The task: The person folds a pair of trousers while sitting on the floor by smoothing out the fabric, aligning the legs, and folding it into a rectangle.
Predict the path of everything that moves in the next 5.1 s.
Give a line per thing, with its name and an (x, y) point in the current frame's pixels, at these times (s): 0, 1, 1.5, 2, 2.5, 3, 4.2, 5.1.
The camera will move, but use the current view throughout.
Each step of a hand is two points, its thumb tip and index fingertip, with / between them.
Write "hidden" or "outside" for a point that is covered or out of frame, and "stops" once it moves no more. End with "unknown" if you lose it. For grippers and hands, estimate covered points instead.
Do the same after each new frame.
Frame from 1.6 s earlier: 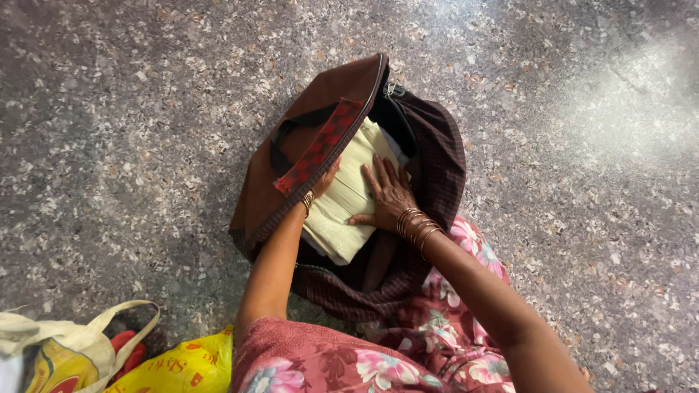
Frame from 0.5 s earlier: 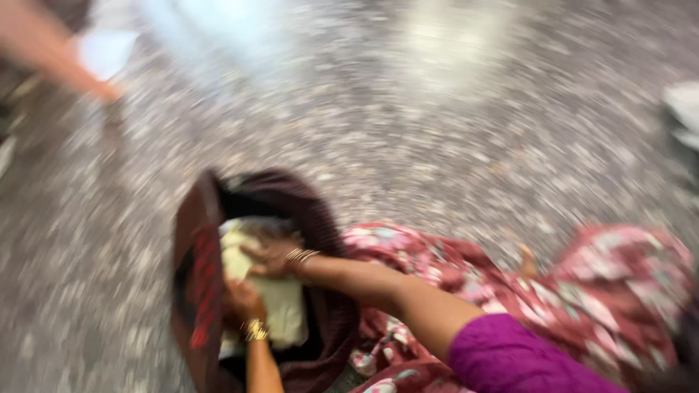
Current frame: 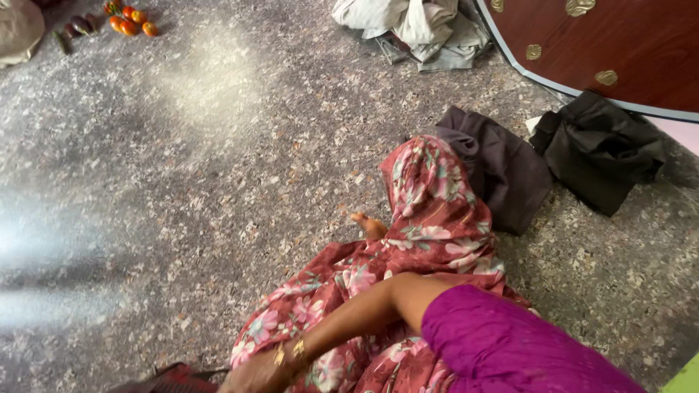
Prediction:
dark purple-brown trousers: (500, 166) (518, 136) (348, 108) (305, 173) (319, 159) (325, 173) (314, 192) (246, 151)
left hand: (230, 333)/(221, 326) (480, 148)/(477, 127) (318, 201)/(329, 187) (268, 271)/(282, 258) (351, 274)/(344, 258) (264, 249)/(254, 270) (248, 315)/(252, 306) (100, 306)/(102, 293)

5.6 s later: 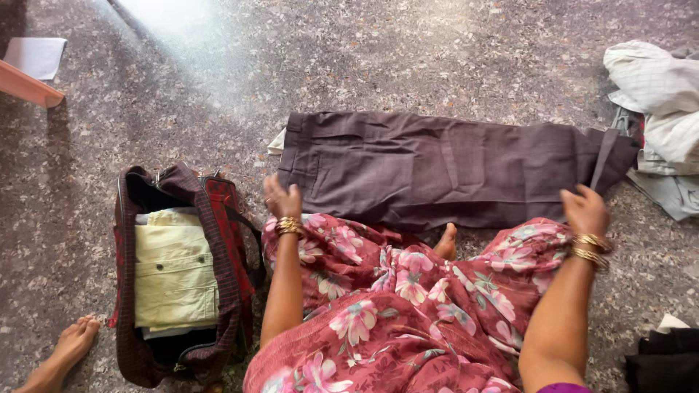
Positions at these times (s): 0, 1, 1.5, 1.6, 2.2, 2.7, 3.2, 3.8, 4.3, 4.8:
dark purple-brown trousers: (448, 171) (440, 165) (434, 165) (436, 167) (442, 169) (433, 170) (431, 170) (423, 172) (406, 176) (408, 181)
left hand: (294, 187)/(274, 176) (280, 193)/(260, 194) (260, 160)/(264, 161) (261, 164)/(264, 164) (320, 194)/(318, 188) (277, 214)/(272, 210) (294, 208)/(294, 211) (294, 232)/(286, 218) (311, 234)/(307, 220) (269, 260)/(270, 257)
right hand: (557, 190)/(575, 186) (454, 206)/(449, 178) (452, 207)/(455, 179) (449, 209)/(451, 183) (440, 206)/(443, 185) (439, 207)/(444, 186) (426, 197)/(429, 181) (340, 170)/(330, 164) (339, 224)/(325, 218) (461, 187)/(452, 186)

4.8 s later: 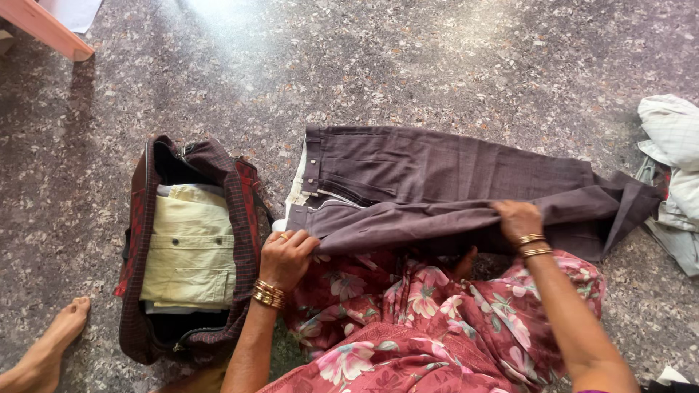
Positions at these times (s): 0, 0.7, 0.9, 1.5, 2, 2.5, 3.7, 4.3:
dark purple-brown trousers: (459, 193) (447, 208) (447, 200) (449, 180) (450, 147) stops
left hand: (312, 246)/(315, 242) (347, 234)/(332, 219) (377, 173)/(364, 155) (376, 150)/(364, 135) (377, 115)/(366, 100) (378, 127)/(365, 109) (312, 183)/(317, 179) (308, 184)/(313, 181)
right hand: (503, 209)/(492, 205) (564, 210)/(566, 208) (470, 176)/(486, 160) (446, 158)/(462, 143) (445, 128)/(460, 113) (448, 122)/(464, 105) (577, 228)/(577, 212) (570, 215)/(583, 219)

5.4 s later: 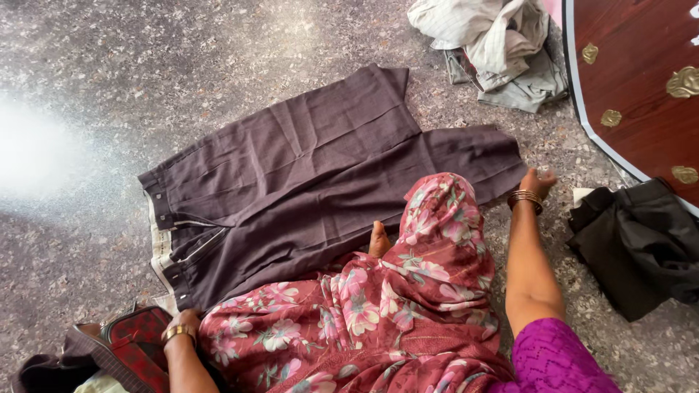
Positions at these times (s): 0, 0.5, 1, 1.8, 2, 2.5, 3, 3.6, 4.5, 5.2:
dark purple-brown trousers: (317, 188) (322, 182) (336, 171) (339, 166) (344, 170) (342, 164) (320, 160) (315, 148) (303, 151) (311, 163)
left hand: (195, 311)/(196, 302) (295, 221)/(276, 209) (299, 218)/(282, 204) (300, 218)/(285, 203) (287, 215)/(276, 203) (225, 191)/(212, 184) (204, 182)/(184, 176) (200, 185)/(180, 178) (200, 286)/(205, 274) (212, 315)/(207, 305)
right hand: (529, 164)/(537, 162) (419, 107)/(422, 106) (398, 91)/(407, 89) (409, 123)/(411, 112) (404, 128)/(407, 114) (335, 147)/(341, 125) (317, 133)/(320, 112) (308, 121)/(309, 101) (325, 241)/(316, 228) (332, 266)/(332, 258)

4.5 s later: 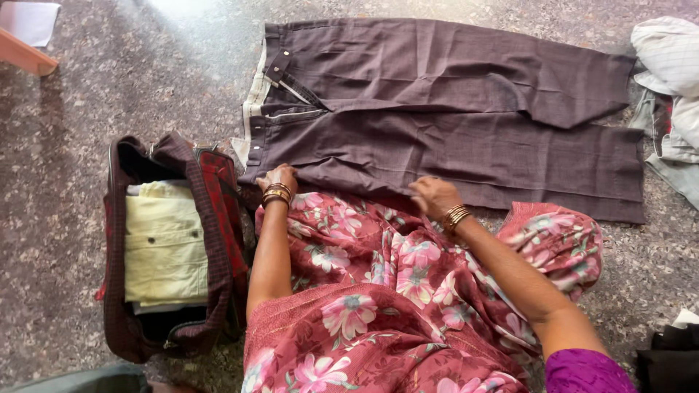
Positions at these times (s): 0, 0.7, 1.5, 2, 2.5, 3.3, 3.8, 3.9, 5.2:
dark purple-brown trousers: (437, 115) (438, 129) (432, 120) (429, 121) (431, 131) (443, 135) (445, 133) stops
left hand: (288, 178)/(295, 171) (283, 206)/(281, 196) (271, 189)/(266, 189) (272, 189)/(269, 186) (326, 156)/(324, 147) (408, 146)/(401, 127) (410, 147)/(404, 127) (410, 146)/(404, 127) (321, 118)/(308, 109)
right hand: (413, 203)/(411, 187) (405, 227)/(408, 220) (466, 209)/(464, 203) (491, 189)/(495, 194) (537, 155)/(534, 158) (574, 113)/(576, 117) (612, 116)/(639, 113) (618, 120)/(644, 112) (513, 134)/(532, 121)

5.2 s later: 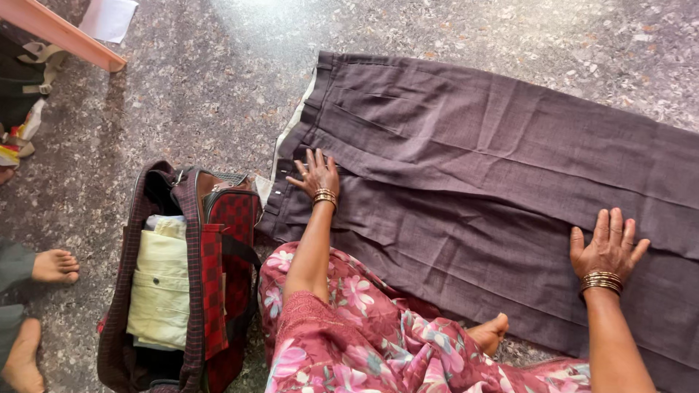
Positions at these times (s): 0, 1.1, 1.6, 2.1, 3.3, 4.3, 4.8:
dark purple-brown trousers: (486, 196) (491, 196) (470, 184) (479, 184) (489, 196) (484, 184) (485, 184)
left hand: (338, 160)/(326, 147) (363, 154)/(353, 134) (439, 187)/(439, 164) (439, 185)/(437, 162) (278, 229)/(275, 216) (278, 227)/(275, 220) (273, 225)/(273, 220)
right hand: (573, 226)/(605, 212) (598, 218)/(631, 204) (523, 200)/(546, 180) (686, 215)/outside (567, 350)/(582, 324) (642, 335)/(644, 322) (643, 344)/(641, 335)

